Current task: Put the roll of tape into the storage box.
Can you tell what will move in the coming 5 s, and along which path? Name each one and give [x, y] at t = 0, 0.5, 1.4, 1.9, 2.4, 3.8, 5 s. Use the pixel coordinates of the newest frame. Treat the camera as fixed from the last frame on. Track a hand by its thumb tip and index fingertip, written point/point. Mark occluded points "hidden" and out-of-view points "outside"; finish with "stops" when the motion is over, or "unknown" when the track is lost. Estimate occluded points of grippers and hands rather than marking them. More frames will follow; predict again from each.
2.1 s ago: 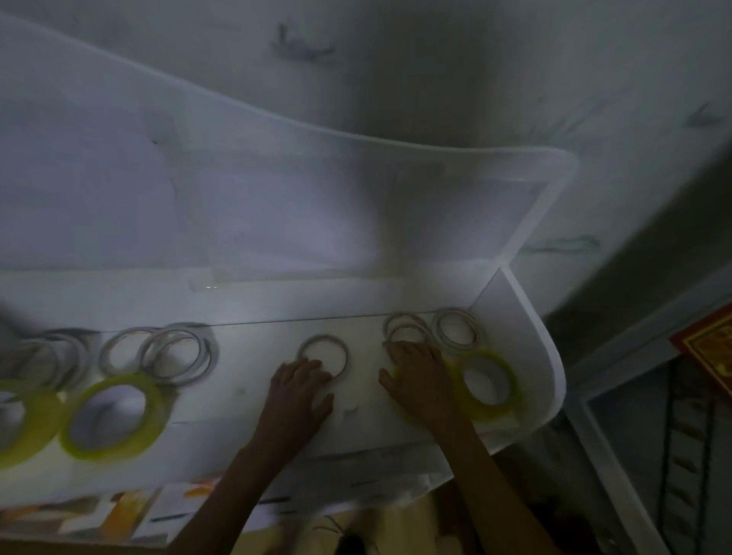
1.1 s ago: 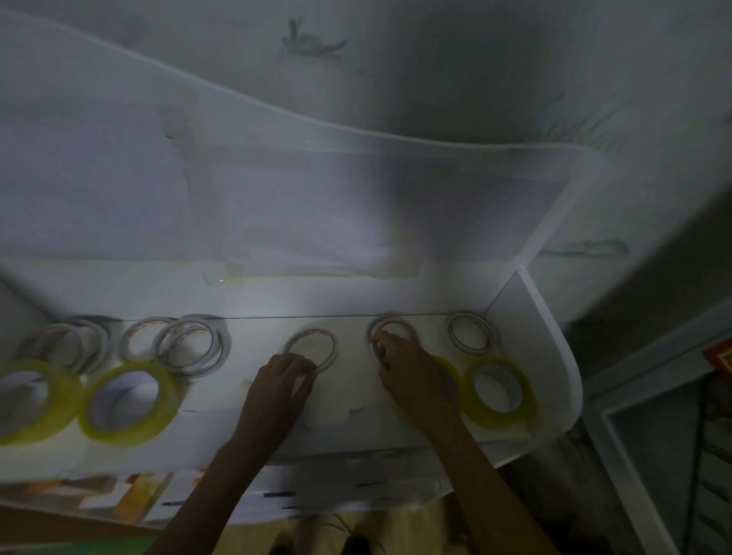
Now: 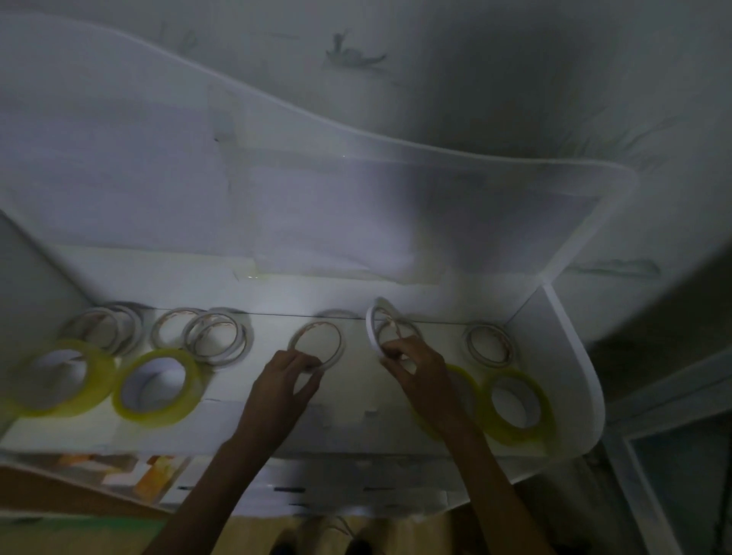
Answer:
thin white tape roll: [316, 346] [181, 350] outside outside outside outside outside
thin white tape roll: [383, 330] [282, 331] outside outside outside outside outside
left hand: [319, 376]/[317, 369] [171, 391]/[170, 388] outside outside outside outside [73, 469]/[127, 395]
right hand: [383, 359]/[384, 352] [281, 362]/[275, 354] outside outside outside outside [174, 527]/[211, 484]

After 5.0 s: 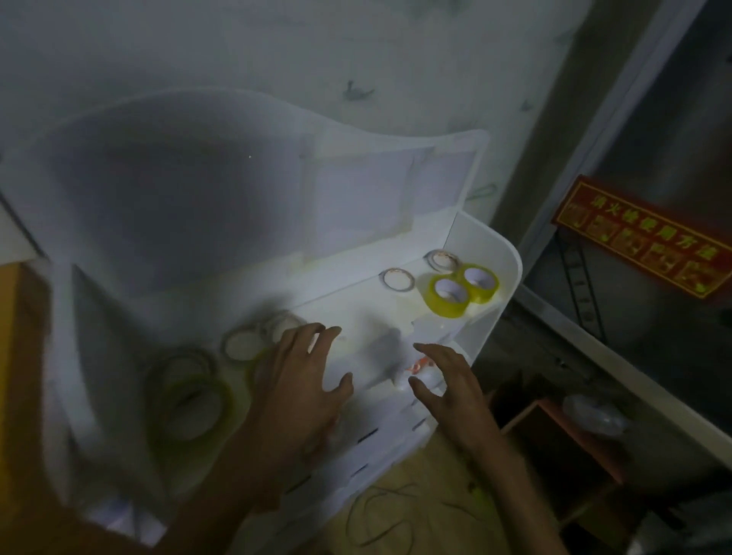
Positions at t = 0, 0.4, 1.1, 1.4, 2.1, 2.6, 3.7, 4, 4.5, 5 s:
thin white tape roll: [286, 332] [286, 332] [286, 332] [285, 330] [294, 329] [302, 314] hidden hidden hidden outside
thin white tape roll: [398, 279] [398, 279] [398, 279] [371, 294] [359, 295] [362, 273] outside hidden hidden outside
left hand: [348, 373]/[334, 333] [346, 336]/[330, 318] [347, 335]/[322, 326] [333, 336]/[308, 332] [318, 331]/[314, 334] [330, 316]/[322, 317] unknown
right hand: [410, 379]/[414, 347] [403, 319]/[404, 296] [393, 312]/[381, 297] [384, 308]/[373, 306] [368, 308]/[366, 312] [372, 288]/[367, 286] outside unknown

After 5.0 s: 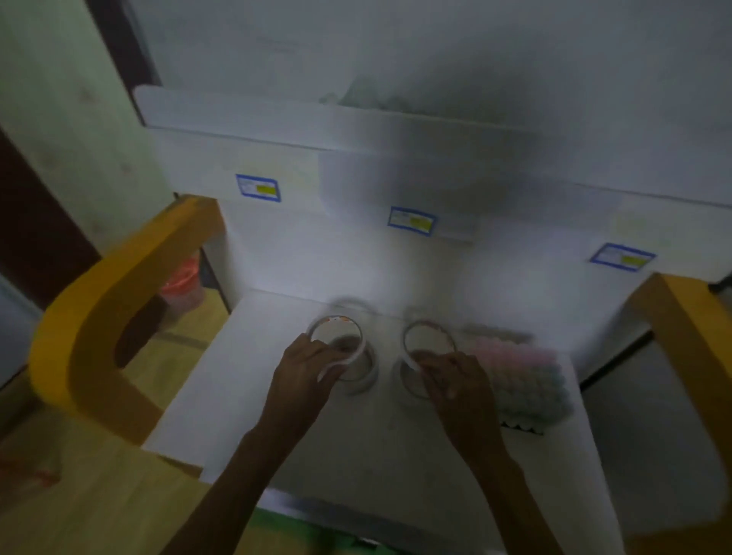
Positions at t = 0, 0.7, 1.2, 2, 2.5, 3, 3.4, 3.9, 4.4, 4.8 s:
thin white tape roll: [337, 341] [350, 359] stops
thin white tape roll: [429, 347] [427, 376] stops
left hand: [344, 364]/[339, 355] [348, 381]/[348, 381] [416, 414]/[424, 375] outside outside outside outside outside outside outside
right hand: [429, 367]/[425, 358] [423, 401]/[423, 395] [475, 437]/[496, 403] outside outside outside outside outside outside outside

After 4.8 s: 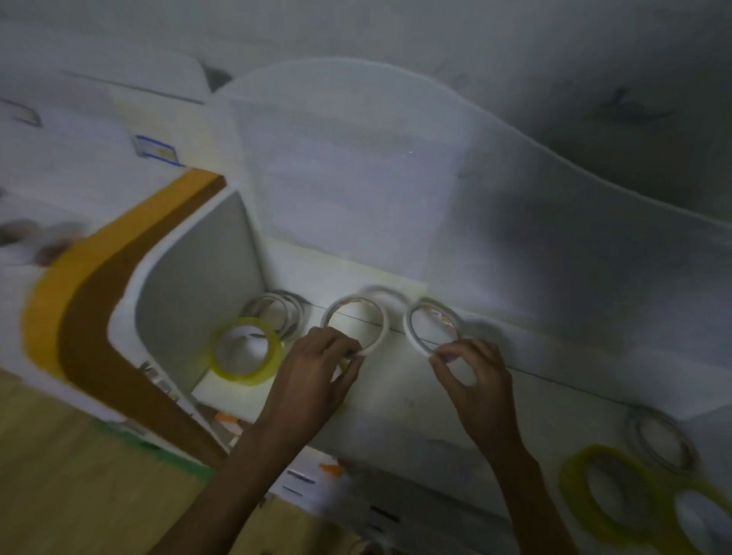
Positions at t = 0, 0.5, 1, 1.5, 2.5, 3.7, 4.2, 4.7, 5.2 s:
thin white tape roll: [355, 326] outside outside outside outside [5, 230] stops
thin white tape roll: [432, 328] [131, 283] outside outside [39, 242] [53, 247] stops
left hand: [359, 355]/[356, 354] outside outside outside outside outside outside outside/[118, 526] [253, 405]/[276, 360]
right hand: [435, 359]/[439, 360] [116, 328]/[118, 326] outside outside [5, 252]/[21, 256] outside outside outside [300, 437]/[334, 412]

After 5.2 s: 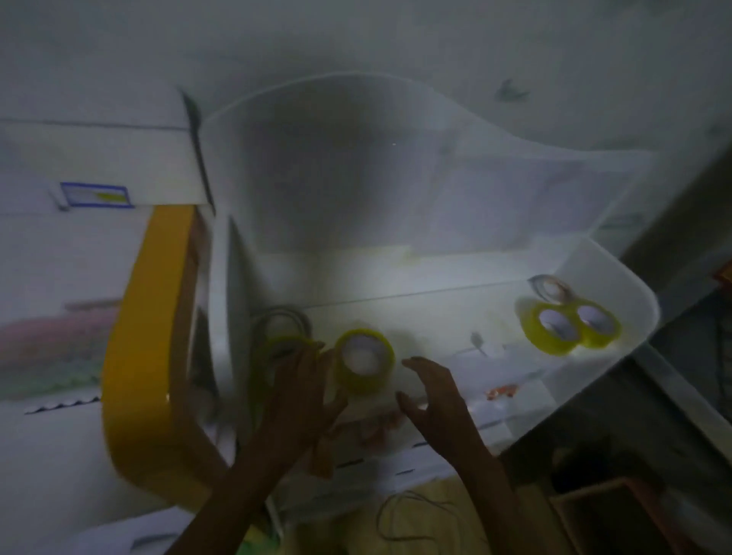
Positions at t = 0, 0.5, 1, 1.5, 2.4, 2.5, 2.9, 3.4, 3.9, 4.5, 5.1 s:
thin white tape roll: [279, 328] [279, 328] [279, 328] [279, 328] [276, 328] [278, 328] [288, 324] [279, 320] [61, 526] outside outside
thin white tape roll: [284, 324] [284, 324] [284, 324] [284, 324] [283, 323] [284, 322] [298, 318] [319, 258] [110, 343] outside outside
wide yellow tape roll: [281, 362] [288, 365] [345, 356] [356, 355] stops
wide yellow tape roll: [364, 359] [361, 359] [402, 345] [410, 345] stops
left hand: [341, 395]/[330, 355] [317, 387]/[307, 361] [368, 375]/[363, 346] [322, 361]/[298, 356] [291, 345]/[286, 345] [292, 345]/[286, 347] [309, 336]/[300, 345] [318, 335]/[304, 343] outside outside outside
right hand: [397, 392]/[405, 364] [366, 372]/[365, 334] [419, 339]/[407, 308] [396, 337]/[381, 310] [302, 336]/[294, 323] [299, 337]/[301, 327] [316, 334]/[323, 327] [338, 278]/[339, 274] [160, 387]/[166, 373] outside outside

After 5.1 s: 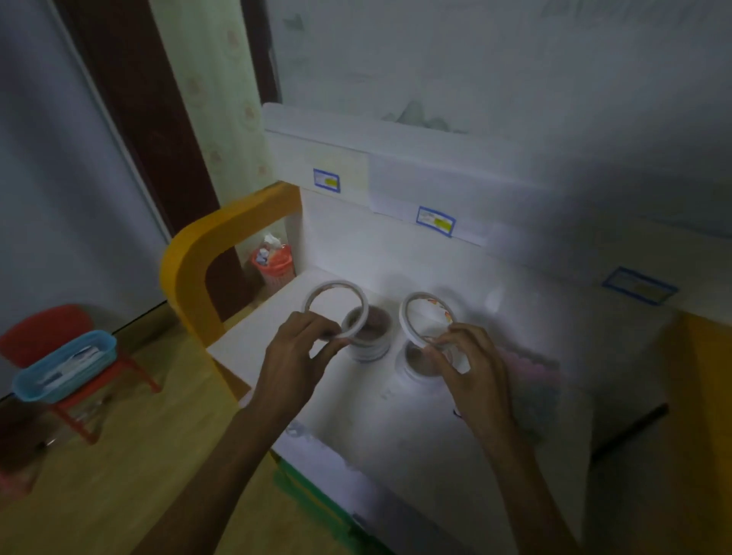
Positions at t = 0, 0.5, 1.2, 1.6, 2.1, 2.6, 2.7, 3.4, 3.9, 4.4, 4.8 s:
thin white tape roll: [336, 310] [368, 314] [367, 319] [367, 319] [367, 319] [367, 319] [367, 319] [367, 319] [367, 319] hidden hidden
thin white tape roll: [428, 320] [427, 341] [426, 351] [426, 351] [426, 351] [426, 351] [426, 351] [426, 351] [426, 351] hidden hidden
thin white tape roll: [729, 498] [729, 498] [729, 498] [729, 498] [729, 498] [729, 498] [729, 498] [729, 498] outside outside outside
left hand: [347, 340]/[336, 333] [367, 332]/[361, 331] [376, 343]/[384, 327] [499, 458]/[525, 413] outside outside outside outside outside outside outside
right hand: [433, 349]/[440, 346] [419, 357]/[436, 344] [419, 376]/[444, 355] [561, 500]/[616, 474] outside outside outside outside outside outside outside

